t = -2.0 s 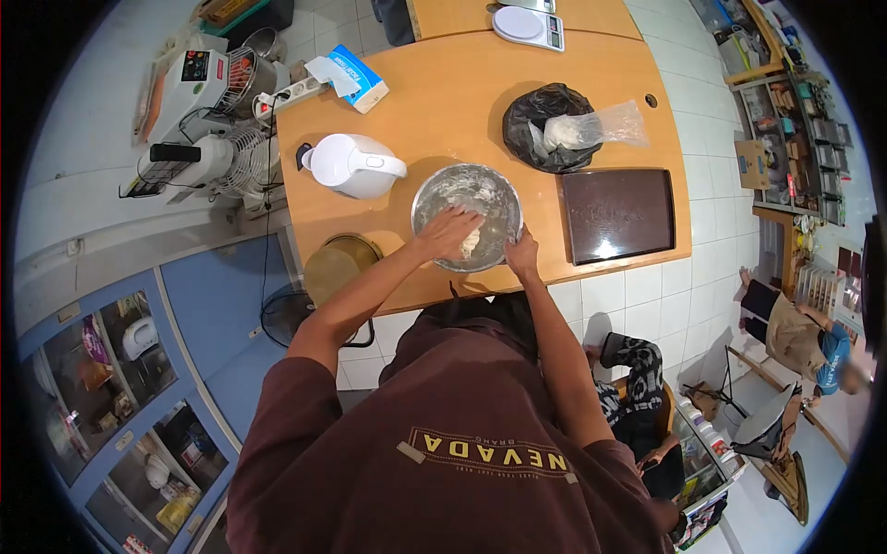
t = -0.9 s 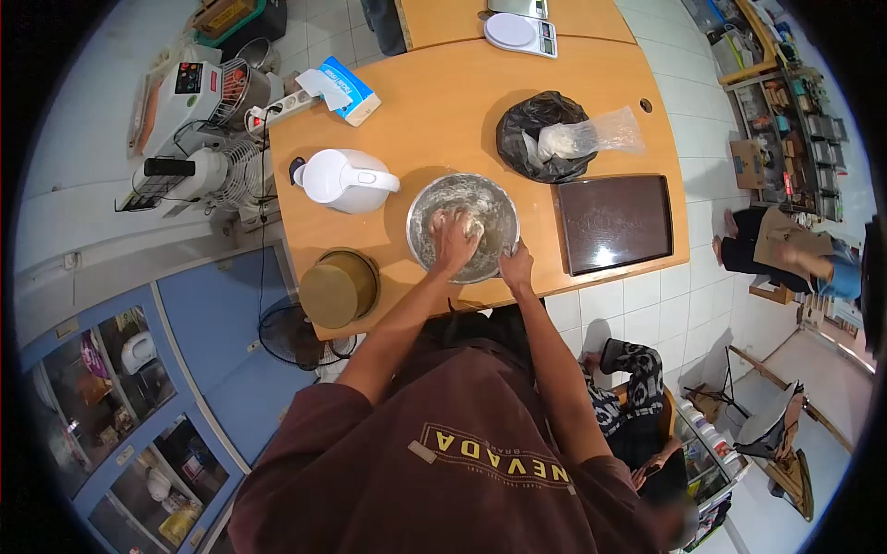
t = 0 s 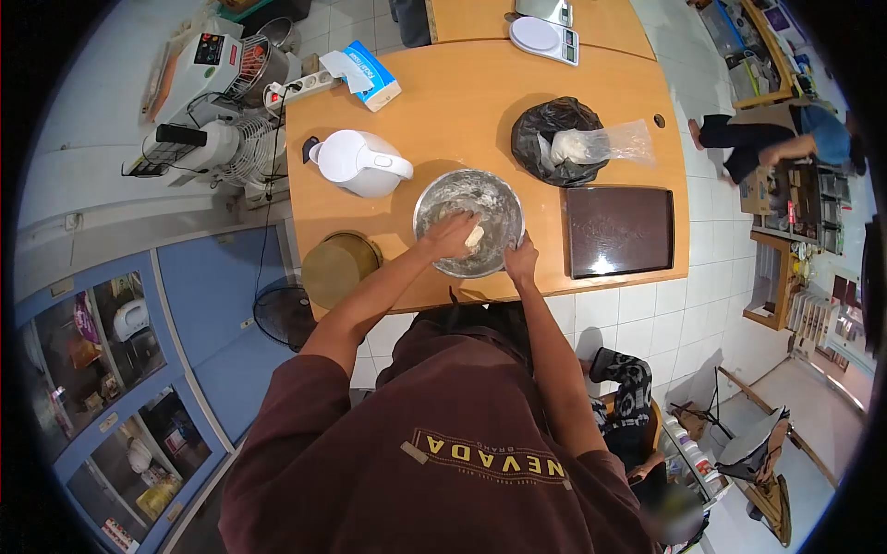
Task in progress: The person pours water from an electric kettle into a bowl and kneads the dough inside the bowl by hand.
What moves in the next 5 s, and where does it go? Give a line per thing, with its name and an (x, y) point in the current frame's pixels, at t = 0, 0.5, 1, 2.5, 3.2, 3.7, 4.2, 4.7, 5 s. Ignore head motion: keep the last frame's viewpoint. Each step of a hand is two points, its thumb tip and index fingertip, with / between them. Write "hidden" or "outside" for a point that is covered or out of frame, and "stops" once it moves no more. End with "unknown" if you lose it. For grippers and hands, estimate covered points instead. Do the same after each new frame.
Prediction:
ball of dough: (470, 235) (472, 215) (475, 223) (467, 225) (461, 227) (465, 225) (472, 217) (467, 212) (474, 220)
left hand: (470, 250)/(477, 217) (494, 219)/(487, 198) (481, 235)/(473, 206) (485, 246)/(495, 216) (461, 249)/(483, 225) (467, 241)/(455, 209) (490, 225)/(472, 199) (477, 206)/(458, 190) (477, 229)/(469, 204)
right hand: (506, 245)/(517, 230) (507, 247)/(516, 230) (510, 249)/(518, 235) (509, 244)/(514, 229) (507, 231)/(509, 213) (514, 227)/(514, 211) stops

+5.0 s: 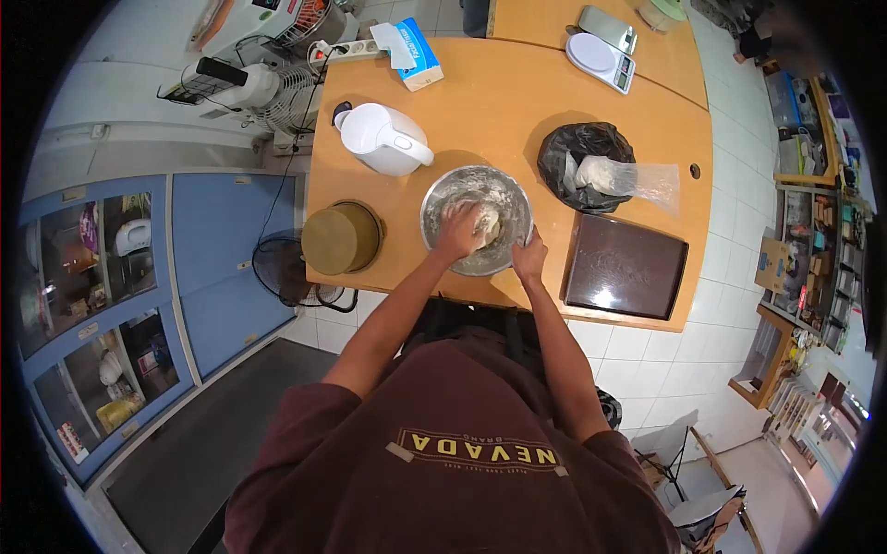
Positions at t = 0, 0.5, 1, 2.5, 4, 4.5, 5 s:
ball of dough: (482, 222) (480, 237) (480, 236) (483, 243) (479, 230) (464, 218) (478, 220)
left hand: (483, 231)/(481, 204) (489, 239)/(480, 213) (490, 251)/(489, 221) (477, 259)/(493, 226) (476, 247)/(489, 223) (476, 231)/(475, 201) (494, 223)/(484, 196)

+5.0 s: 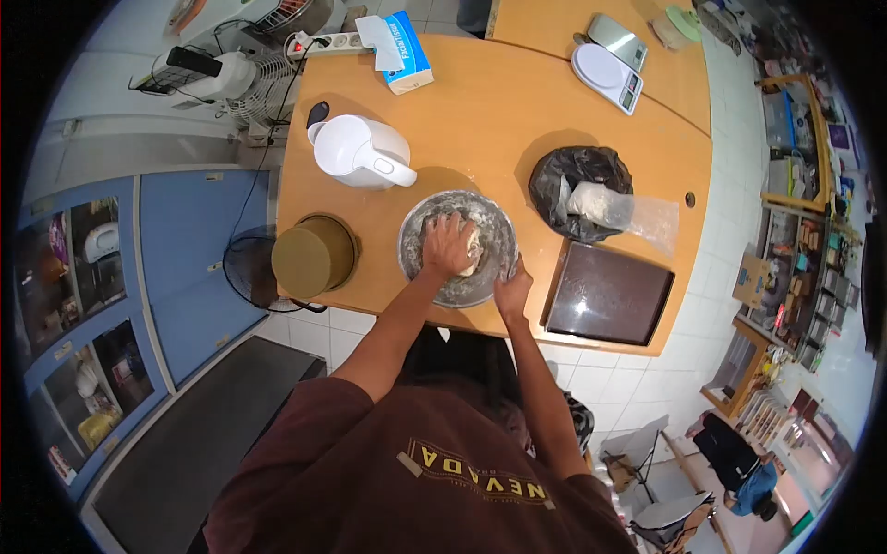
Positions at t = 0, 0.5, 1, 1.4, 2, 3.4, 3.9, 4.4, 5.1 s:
ball of dough: (462, 245) (468, 249) (468, 264) (467, 271) (461, 277) (462, 242) (460, 247) (459, 256) (454, 269)
steel mixing bowl: (457, 248) (461, 252) (460, 256) (457, 258) (449, 265) (453, 248) (453, 254) stops
left hand: (478, 249)/(469, 219) (480, 254)/(464, 221) (477, 278)/(466, 234) (464, 289)/(467, 245) (453, 292)/(460, 252) (478, 254)/(475, 225) (472, 258)/(459, 225) (457, 278)/(465, 236) (443, 282)/(459, 246)

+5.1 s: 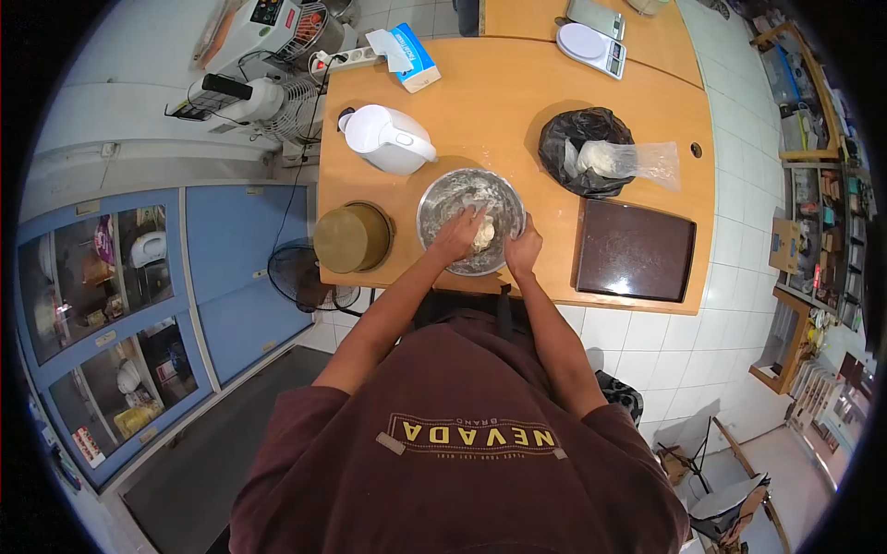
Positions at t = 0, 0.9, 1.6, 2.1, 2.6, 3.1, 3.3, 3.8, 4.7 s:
ball of dough: (480, 233) (468, 219) (480, 215) (486, 209) (493, 212) (490, 231) (487, 234) (493, 229) (478, 218)
steel mixing bowl: (471, 222) (475, 214) (476, 213) (478, 211) (487, 212) (482, 216) stops
left hand: (471, 247)/(482, 211) (468, 233)/(444, 203) (498, 228)/(471, 193) (508, 215)/(488, 189) (501, 220)/(483, 190) (489, 252)/(488, 216) (483, 256)/(485, 220) (500, 245)/(504, 215) (501, 227)/(498, 201)

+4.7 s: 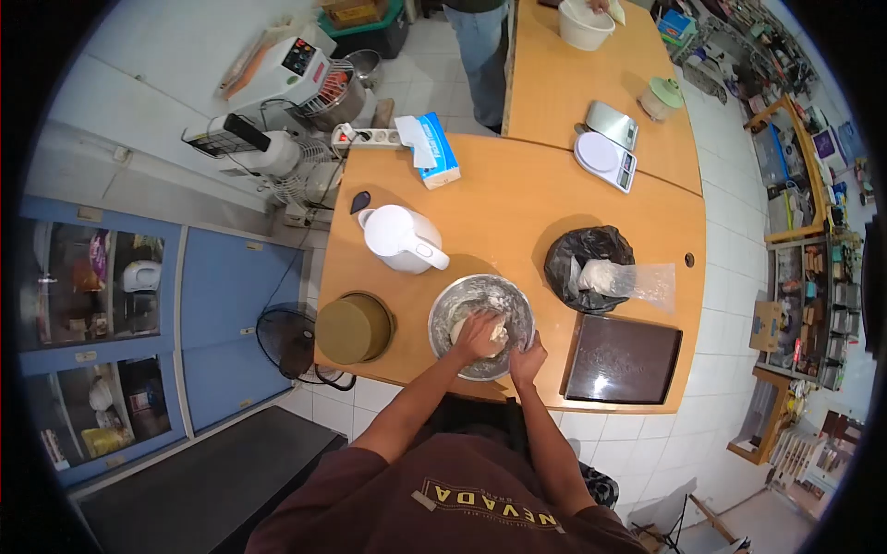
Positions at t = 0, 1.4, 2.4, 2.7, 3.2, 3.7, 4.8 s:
ball of dough: (481, 330) (482, 348) (487, 344) (489, 331) (484, 321) (491, 339) (490, 327)
left hand: (503, 340)/(502, 315) (477, 362)/(493, 328) (496, 352)/(480, 319) (502, 340)/(487, 311) (499, 309)/(484, 295) (486, 358)/(491, 328) (489, 342)/(486, 311)

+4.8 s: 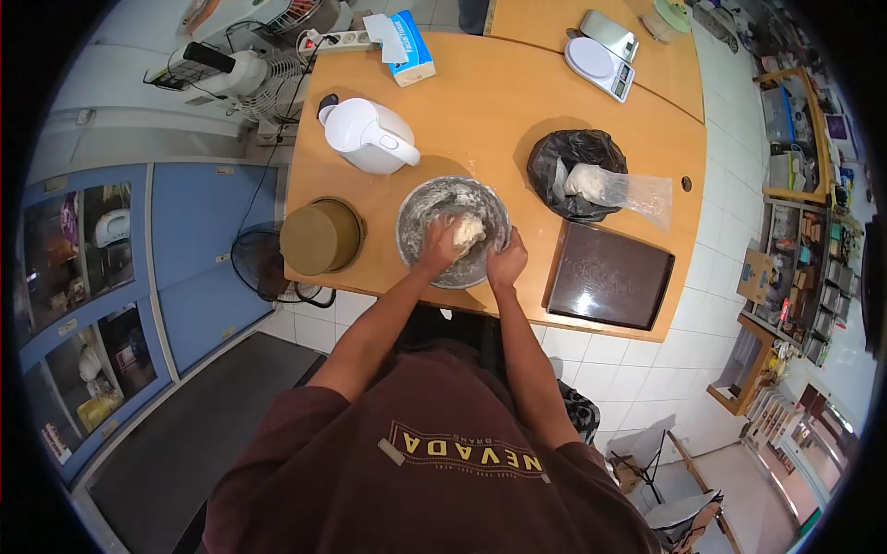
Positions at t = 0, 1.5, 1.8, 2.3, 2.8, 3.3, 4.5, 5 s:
left hand: (465, 246)/(461, 212) (458, 241)/(461, 205) (453, 242)/(437, 207) (457, 265)/(459, 218) (462, 242)/(456, 211) (473, 222)/(452, 194) (450, 252)/(461, 218) (458, 236)/(432, 205)
right hand: (494, 245)/(509, 228) (496, 239)/(512, 227) (498, 240)/(511, 228) (493, 243)/(507, 231) (493, 242)/(507, 224) (492, 240)/(503, 227) (491, 242)/(505, 230) (494, 229)/(510, 210)

